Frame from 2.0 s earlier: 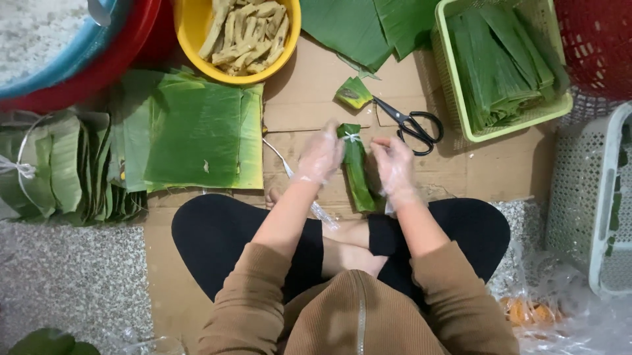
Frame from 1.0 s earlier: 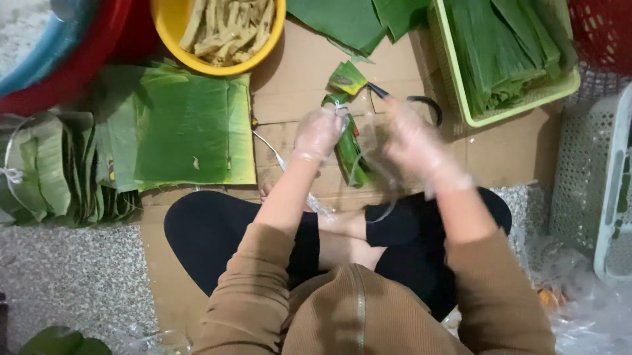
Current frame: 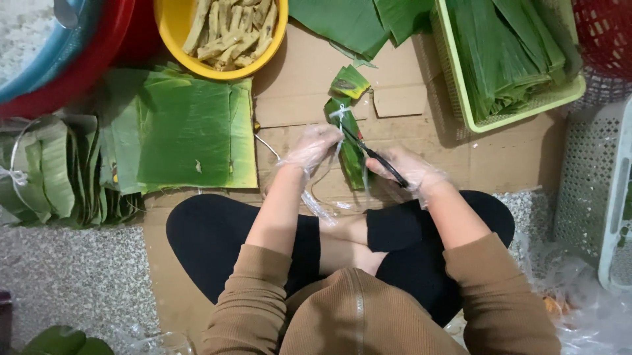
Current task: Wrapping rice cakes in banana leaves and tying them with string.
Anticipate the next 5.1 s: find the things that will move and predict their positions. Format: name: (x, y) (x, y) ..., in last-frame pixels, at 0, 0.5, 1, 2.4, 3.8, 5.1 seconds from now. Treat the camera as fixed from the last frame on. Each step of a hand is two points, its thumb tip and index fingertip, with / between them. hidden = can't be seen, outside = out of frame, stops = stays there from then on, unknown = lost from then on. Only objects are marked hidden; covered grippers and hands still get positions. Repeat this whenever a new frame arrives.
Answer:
banana-leaf-wrapped rice cake: (349, 146) (349, 146) (334, 144) (344, 151) (328, 182) (335, 176)
black scissors: (373, 156) (416, 156) (625, 327) (365, 190) (415, 217) (385, 185)
length of clear plastic string: (321, 176) (396, 158) (466, 233) stops
left hand: (344, 137)/(344, 138) (374, 86)/(379, 90) (331, 139)/(342, 116) (348, 179)/(341, 128) (336, 187)/(334, 176) (356, 182)/(353, 178)
right hand: (366, 164)/(382, 176) (411, 189)/(410, 180) (591, 326)/(587, 340) (357, 194)/(365, 199) (399, 259)/(418, 212) (371, 220)/(399, 182)

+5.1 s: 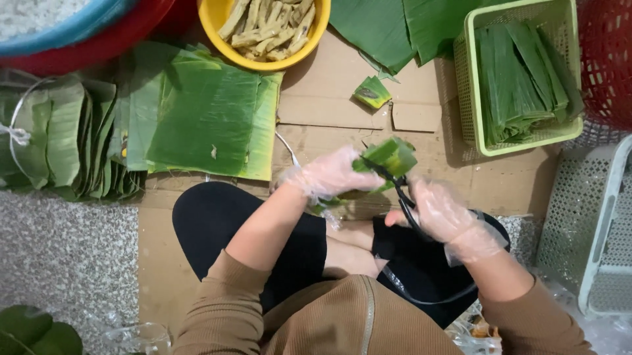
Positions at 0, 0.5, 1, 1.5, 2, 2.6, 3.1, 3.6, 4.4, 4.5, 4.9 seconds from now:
banana-leaf-wrapped rice cake: (355, 177) (360, 141) (366, 167) (367, 161) (366, 146) (369, 140) (368, 147) (372, 147) (369, 153) stops
black scissors: (401, 192) (402, 131) (408, 127) stops
left hand: (382, 184)/(376, 181) (380, 143)/(380, 133) (362, 185)/(361, 133) (357, 174)/(361, 141) (368, 143)/(364, 142) (364, 142)/(362, 131) (361, 149)/(357, 133) (361, 167)/(359, 139) (368, 153)/(365, 136) stops
right hand: (383, 224)/(410, 193) (402, 151)/(414, 141) (355, 178)/(374, 145) (366, 174)/(370, 145) (364, 143)/(369, 137) (371, 142)/(371, 132) (365, 147)/(365, 143) (369, 150)/(365, 149) (368, 154)/(367, 148) (377, 158)/(373, 149) (380, 152)/(378, 142)

